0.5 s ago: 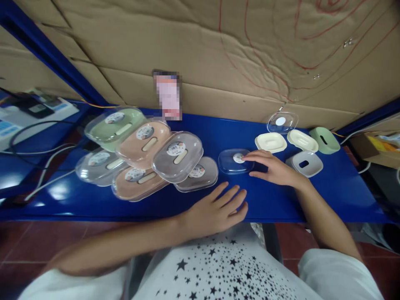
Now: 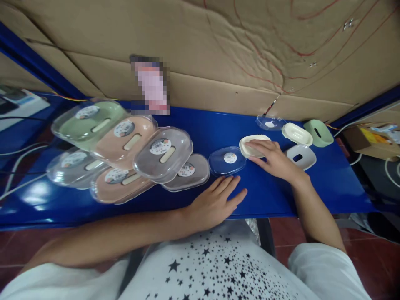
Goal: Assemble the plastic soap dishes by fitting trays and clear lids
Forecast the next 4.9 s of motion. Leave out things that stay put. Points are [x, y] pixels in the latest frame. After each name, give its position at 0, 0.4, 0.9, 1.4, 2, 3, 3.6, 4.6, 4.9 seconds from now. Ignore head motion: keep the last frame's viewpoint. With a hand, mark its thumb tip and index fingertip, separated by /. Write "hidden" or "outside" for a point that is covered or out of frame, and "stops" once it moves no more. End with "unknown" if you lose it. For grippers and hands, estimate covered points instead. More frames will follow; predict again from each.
grey soap dish with clear lid: [164, 153] [164, 153] [164, 153] [195, 121] [192, 116] stops
clear lid with sticker: [227, 160] [226, 159] [226, 160] [226, 160] [226, 160] [235, 160] [229, 152] [245, 155] [246, 155]
cream soap tray: [254, 147] [258, 145] [258, 145] [258, 145] [258, 145] [262, 153] [214, 143] stops
grey slotted soap dish body: [301, 157] [301, 157] [301, 157] [301, 157] [301, 157] [301, 157] [300, 167] [247, 158] [247, 157]
left hand: [234, 205]/[243, 189] [224, 207]/[235, 200] [133, 191]/[105, 163] [148, 177]/[130, 147] [186, 198]/[191, 187] [239, 172]/[241, 154] [236, 166]/[242, 148] [248, 168]/[247, 150] [245, 168]/[250, 146]
right hand: [250, 158]/[244, 144] [235, 172]/[226, 157] [198, 193]/[174, 178] [195, 141]/[192, 120] [220, 139]/[208, 129] [266, 164]/[259, 149] [300, 177]/[297, 169] [266, 159]/[262, 138] [251, 173]/[251, 143]

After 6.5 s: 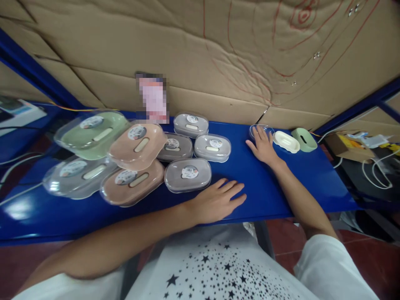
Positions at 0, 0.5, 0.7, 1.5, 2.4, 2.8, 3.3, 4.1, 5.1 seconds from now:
clear lid with sticker: [261, 133] [247, 156] [247, 156] [251, 187] [241, 196] [242, 197] [253, 203] [254, 215] [241, 173]
cream soap tray: [286, 142] [283, 142] [266, 147] [265, 149] [265, 149] [265, 149] [249, 174] [244, 192] hidden
green slotted soap dish body: [304, 139] [304, 139] [304, 139] [304, 139] [278, 134] [259, 143] [249, 150] [248, 177] [242, 176]
left hand: [235, 206]/[245, 196] [237, 200]/[245, 185] [237, 200]/[247, 182] [235, 196]/[258, 191] [237, 211]/[241, 193] [237, 212]/[242, 194] [245, 223]/[249, 199] [249, 240]/[253, 218] [246, 194]/[242, 169]
right hand: [245, 143]/[247, 129] [275, 146]/[277, 137] [267, 156]/[264, 143] [258, 174]/[249, 176] [275, 144]/[268, 142] [261, 151]/[256, 148] [251, 191]/[243, 173] [261, 192]/[257, 190] [250, 189]/[239, 164]

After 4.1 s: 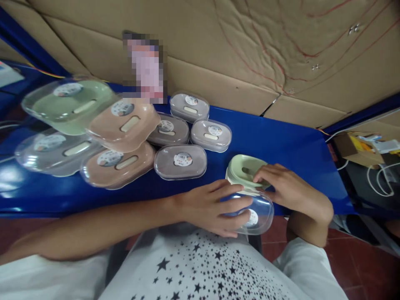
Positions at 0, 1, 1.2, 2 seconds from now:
clear lid with sticker: [248, 212] [239, 166] [241, 167] [235, 164]
green slotted soap dish body: [247, 172] [240, 170] [241, 169] [235, 167]
left hand: [239, 237]/[247, 215] [242, 189]/[241, 162] [233, 187]/[241, 169] [229, 185]/[245, 178]
right hand: [259, 188]/[255, 185] [247, 184]/[238, 156] [250, 181]/[239, 156] [247, 176]/[237, 155]

